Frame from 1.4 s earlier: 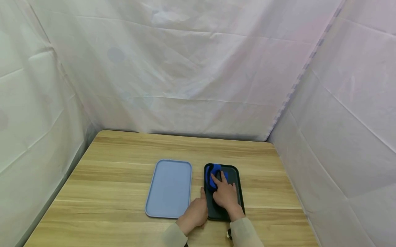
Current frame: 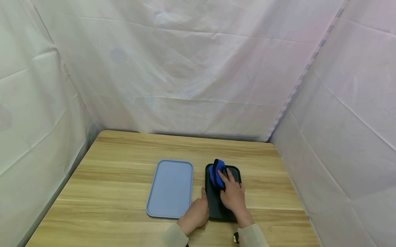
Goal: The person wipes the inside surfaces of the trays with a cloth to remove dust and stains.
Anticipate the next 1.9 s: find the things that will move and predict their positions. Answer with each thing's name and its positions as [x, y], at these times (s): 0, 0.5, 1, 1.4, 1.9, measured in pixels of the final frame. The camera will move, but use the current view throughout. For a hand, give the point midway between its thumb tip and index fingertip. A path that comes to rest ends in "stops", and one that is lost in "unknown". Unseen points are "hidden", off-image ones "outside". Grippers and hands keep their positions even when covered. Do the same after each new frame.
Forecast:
blue cloth with black trim: [218, 174] [226, 170] [240, 168] [247, 169] [249, 171]
right hand: [220, 181] [228, 177] [242, 173] [250, 176] [252, 178]

